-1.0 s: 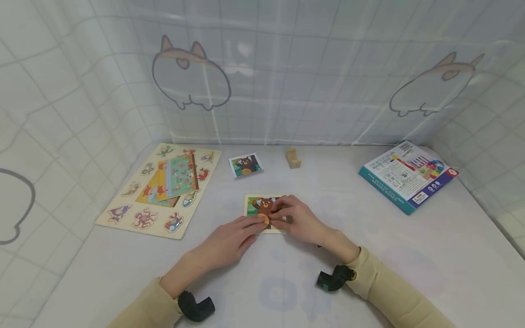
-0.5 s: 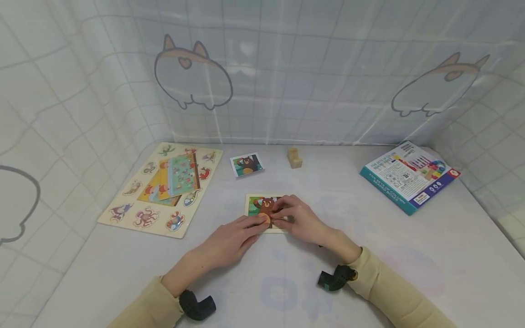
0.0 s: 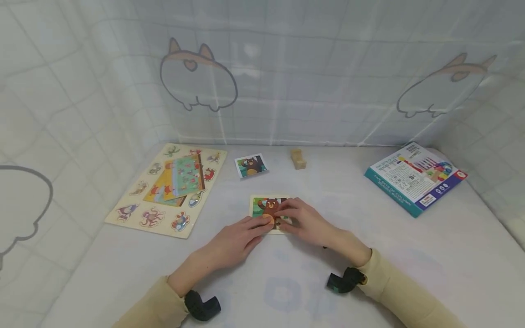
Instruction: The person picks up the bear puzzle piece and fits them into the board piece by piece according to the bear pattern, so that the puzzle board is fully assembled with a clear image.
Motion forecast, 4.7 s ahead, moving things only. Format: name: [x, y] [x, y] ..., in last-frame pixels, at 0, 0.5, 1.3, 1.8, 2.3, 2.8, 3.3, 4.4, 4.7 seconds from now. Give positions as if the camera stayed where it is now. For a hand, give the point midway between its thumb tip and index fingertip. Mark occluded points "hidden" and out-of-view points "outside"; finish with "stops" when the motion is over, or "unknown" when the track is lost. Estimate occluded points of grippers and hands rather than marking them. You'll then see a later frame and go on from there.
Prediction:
green and brown jigsaw piece: hidden [326, 240] [326, 240] [325, 239] [326, 238] [326, 239] [315, 226] [284, 221] [282, 221]
right hand: [271, 223] [311, 224] [320, 231] [321, 243] [322, 243] [322, 243] [312, 232] [281, 226] [280, 227]

